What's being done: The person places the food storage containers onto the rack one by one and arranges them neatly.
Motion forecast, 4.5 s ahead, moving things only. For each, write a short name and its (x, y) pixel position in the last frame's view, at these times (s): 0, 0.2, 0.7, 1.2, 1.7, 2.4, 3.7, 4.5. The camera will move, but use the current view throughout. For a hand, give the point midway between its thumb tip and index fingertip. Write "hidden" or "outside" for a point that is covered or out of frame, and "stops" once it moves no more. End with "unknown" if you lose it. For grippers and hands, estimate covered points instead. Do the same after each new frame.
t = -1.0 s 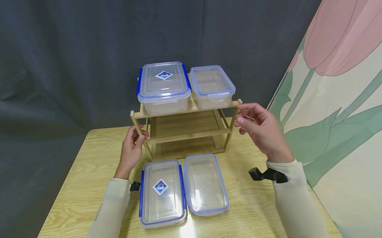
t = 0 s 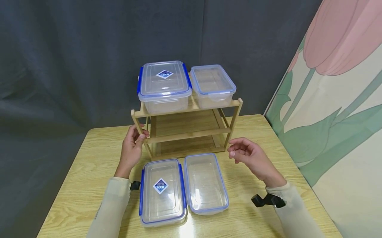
right hand: (235, 149) (233, 157) (231, 169) (229, 178) (229, 185) (228, 191) (229, 189) (232, 185)

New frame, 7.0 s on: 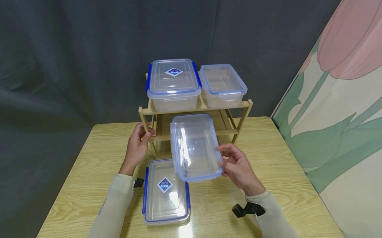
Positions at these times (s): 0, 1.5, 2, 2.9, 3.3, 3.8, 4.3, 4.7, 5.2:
clear container with light blue rimmed lid: (196, 147) (191, 139) (190, 137) (187, 133) (184, 130) (183, 128) stops
right hand: (223, 157) (214, 149) (213, 146) (209, 142) (207, 137) (205, 133) stops

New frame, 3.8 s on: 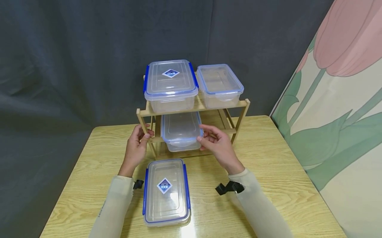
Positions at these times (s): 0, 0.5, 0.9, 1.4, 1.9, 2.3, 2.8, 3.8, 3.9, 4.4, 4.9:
right hand: (203, 133) (203, 130) (202, 129) (203, 130) (204, 133) (205, 138) (206, 146) (199, 168) (198, 171) (193, 185) (190, 192)

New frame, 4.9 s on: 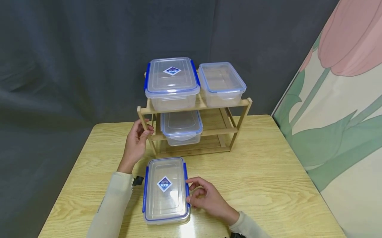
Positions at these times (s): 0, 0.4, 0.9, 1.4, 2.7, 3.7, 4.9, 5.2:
clear container with dark blue clips and diamond label: (166, 189) (166, 189) (166, 189) (167, 189) (170, 189) (178, 190) (197, 189) (205, 184)
right hand: (190, 191) (189, 198) (187, 200) (188, 199) (191, 194) (201, 196) (226, 196) (235, 193)

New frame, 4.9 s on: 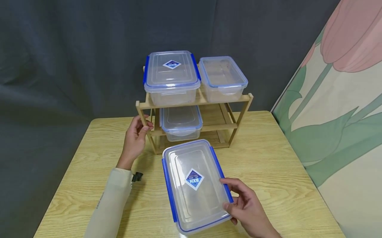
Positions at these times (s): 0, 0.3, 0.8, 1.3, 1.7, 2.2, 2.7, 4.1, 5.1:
clear container with dark blue clips and diamond label: (196, 186) (205, 181) (217, 169) (227, 160) (237, 154) (236, 145) (229, 142) (224, 130) (222, 123)
right hand: (226, 193) (235, 189) (247, 180) (257, 173) (268, 169) (264, 159) (256, 154) (250, 136) (248, 132)

